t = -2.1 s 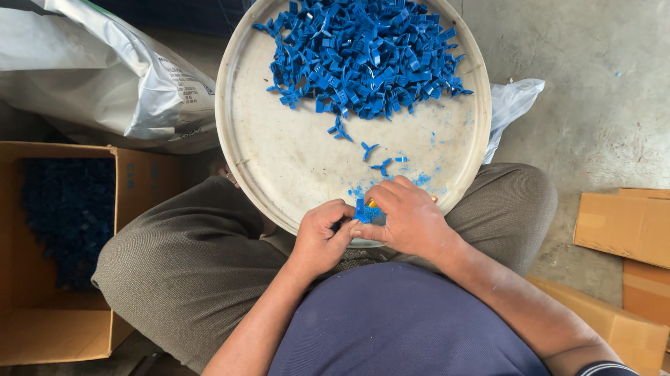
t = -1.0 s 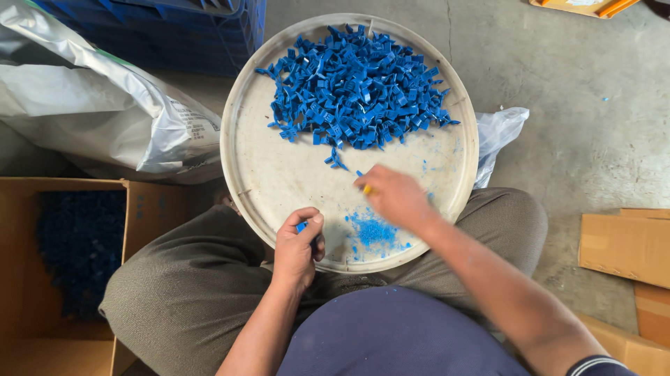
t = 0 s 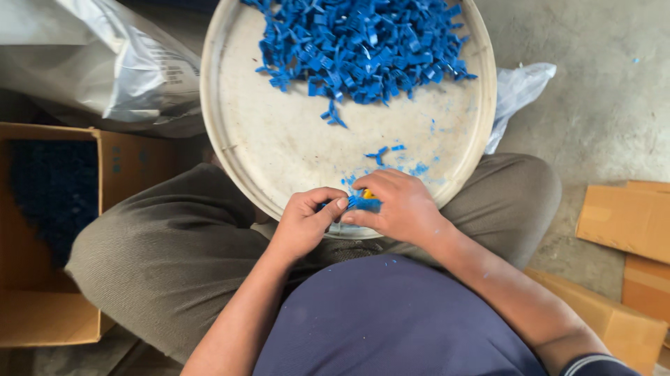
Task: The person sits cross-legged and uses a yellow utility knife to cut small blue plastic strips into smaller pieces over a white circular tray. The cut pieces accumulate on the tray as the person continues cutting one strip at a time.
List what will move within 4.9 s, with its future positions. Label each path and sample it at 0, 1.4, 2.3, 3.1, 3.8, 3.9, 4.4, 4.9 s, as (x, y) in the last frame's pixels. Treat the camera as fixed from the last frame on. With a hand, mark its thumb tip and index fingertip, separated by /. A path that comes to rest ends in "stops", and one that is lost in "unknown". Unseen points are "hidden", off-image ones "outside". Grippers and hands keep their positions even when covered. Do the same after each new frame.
yellow utility knife: (373, 194) (376, 199) (367, 196) (393, 205) (399, 191) stops
right hand: (346, 219)/(361, 190) (352, 211)/(366, 201) (343, 222)/(367, 200) (341, 222)/(366, 210) (348, 219)/(367, 194) (348, 219)/(367, 195) (347, 221)/(368, 203) (347, 218)/(375, 209)

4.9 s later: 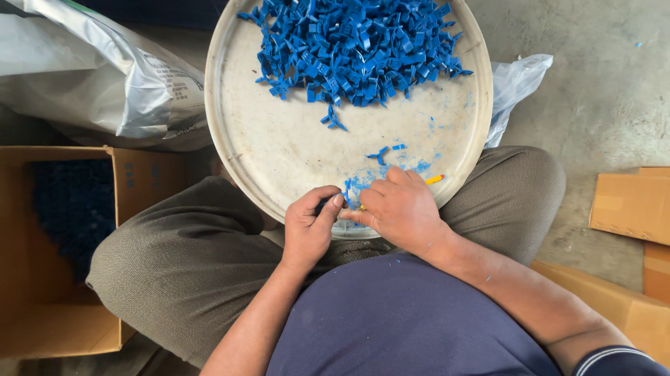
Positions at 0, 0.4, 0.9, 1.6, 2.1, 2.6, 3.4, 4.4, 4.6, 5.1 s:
yellow utility knife: (401, 193) (390, 195) (379, 195) (368, 209) (372, 215) (402, 158) (372, 195) (368, 208) (369, 206) (371, 214)
blue three-pronged plastic piece: (349, 195) (344, 198) (354, 210) (361, 216) (356, 209) (315, 209) hidden hidden hidden hidden
blue three-pronged plastic piece: (379, 156) (379, 156) (379, 156) (379, 156) (379, 156) (368, 156) (353, 204) (359, 216) stops
left hand: (341, 198)/(341, 193) (336, 196)/(342, 192) (349, 210)/(352, 195) (354, 216)/(361, 217) (345, 209)/(351, 211) (314, 186)/(325, 188) (346, 203)/(354, 207) (352, 212)/(358, 219) stops
right hand: (347, 219)/(374, 208) (346, 223)/(353, 188) (354, 203)/(360, 196) (349, 236)/(371, 209) (349, 231)/(375, 215) (370, 163)/(370, 155) (354, 224)/(361, 190) (347, 236)/(375, 212) (348, 235)/(375, 212) (347, 230)/(376, 215)

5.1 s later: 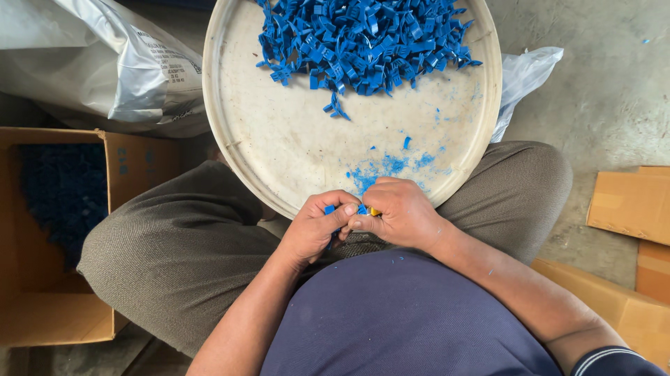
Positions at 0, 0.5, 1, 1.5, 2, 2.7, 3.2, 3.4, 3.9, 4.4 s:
yellow utility knife: (374, 211) (386, 189) (366, 193) (395, 199) (376, 197) (404, 189) (405, 192) (408, 190) (374, 214) (385, 188)
blue three-pronged plastic piece: (361, 210) (347, 199) (351, 191) (353, 196) (350, 186) (356, 189) (355, 193) (354, 192) (354, 189) (358, 198)
left hand: (352, 206)/(358, 214) (337, 194)/(348, 188) (344, 196)/(349, 188) (346, 198)/(350, 191) (344, 194)/(345, 185) (349, 197)/(350, 190) (348, 199)/(349, 191) (347, 196)/(348, 189) (346, 197)/(352, 192) (351, 202)/(360, 201)
right hand: (348, 227)/(378, 211) (360, 197)/(362, 192) (344, 221)/(362, 188) (344, 221)/(370, 205) (350, 215)/(364, 184) (355, 216)/(368, 191) (358, 216)/(373, 203) (355, 214)/(377, 200) (353, 219)/(353, 199) (361, 208)/(363, 191)

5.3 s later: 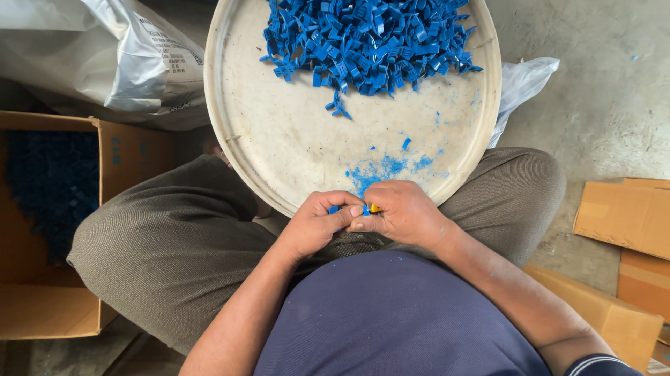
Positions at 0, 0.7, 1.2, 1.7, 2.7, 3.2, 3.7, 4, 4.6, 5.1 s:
yellow utility knife: (375, 208) (374, 205) (374, 206) (378, 207) (408, 183) (430, 147) (400, 151) (395, 158) (400, 154) (400, 159)
blue three-pronged plastic piece: (364, 210) (367, 212) (367, 213) (335, 194) hidden hidden hidden hidden hidden hidden
blue three-pronged plastic piece: hidden hidden hidden hidden (352, 160) (388, 163) stops
left hand: (358, 208)/(365, 215) (360, 211)/(367, 218) (360, 210)/(366, 219) (348, 197)/(347, 201) (363, 163)/(363, 169) (384, 166)/(390, 166) (375, 164)/(378, 167) (374, 166)/(379, 168) (377, 160)/(382, 166) (380, 160)/(385, 167)
right hand: (352, 230)/(378, 210) (353, 234)/(381, 208) (353, 234)/(380, 209) (357, 215)/(380, 206) (372, 189)/(371, 181) (413, 182)/(414, 142) (379, 175)/(396, 157) (374, 177)/(400, 162) (376, 177)/(404, 161) (377, 173)/(402, 167)

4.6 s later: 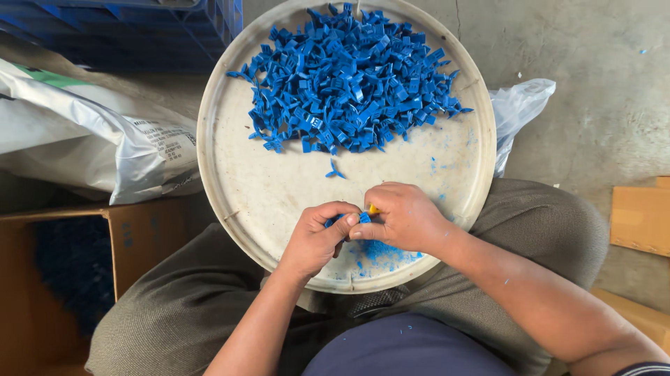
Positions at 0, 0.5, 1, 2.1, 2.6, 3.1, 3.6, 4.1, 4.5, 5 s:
yellow utility knife: (374, 209) (375, 214) (381, 202) (397, 208) (400, 196) (396, 206) (372, 214) (403, 194) stops
blue three-pronged plastic piece: (363, 217) (365, 217) (350, 210) (358, 204) (354, 202) (358, 206) (347, 197) stops
left hand: (354, 216)/(361, 220) (356, 216)/(364, 219) (338, 202)/(347, 199) (351, 209)/(353, 203) (349, 207)/(349, 203) (351, 210)/(353, 206) (344, 203)/(345, 198) (349, 203)/(347, 198) (349, 203)/(349, 200) (343, 203)/(344, 197)
right hand: (352, 237)/(380, 214) (353, 233)/(380, 219) (362, 212)/(365, 205) (350, 231)/(374, 213) (352, 232)/(366, 196) (350, 234)/(372, 211) (351, 233)/(373, 216) (356, 224)/(364, 189) (355, 224)/(375, 206) (353, 225)/(383, 212)

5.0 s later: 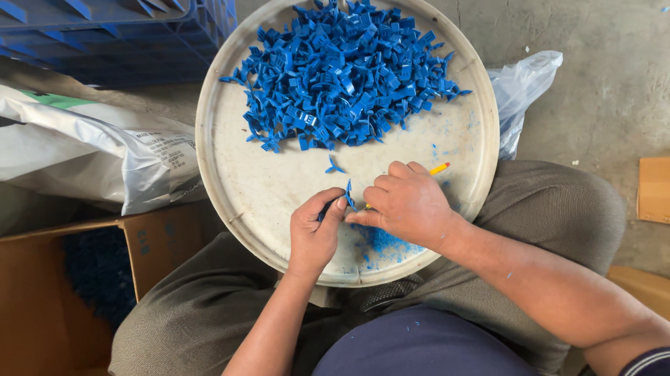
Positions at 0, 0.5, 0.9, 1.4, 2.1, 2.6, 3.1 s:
yellow utility knife: (406, 186) (388, 199) (375, 212) (374, 227) (374, 203) (373, 211) (371, 212)
blue three-pronged plastic piece: (349, 195) (346, 204) (350, 213) (343, 233) (361, 213) (365, 220) (364, 219)
left hand: (344, 201)/(345, 194) (338, 202)/(347, 197) (345, 205)/(353, 204) (353, 209)/(363, 211) (354, 213)/(364, 214) (358, 218)/(368, 223) (355, 217)/(365, 223)
right hand: (355, 223)/(383, 208) (355, 227)/(352, 194) (360, 226)/(350, 204) (359, 228)/(350, 219) (358, 233)/(367, 204) (355, 241)/(379, 214) (354, 238)/(379, 214)

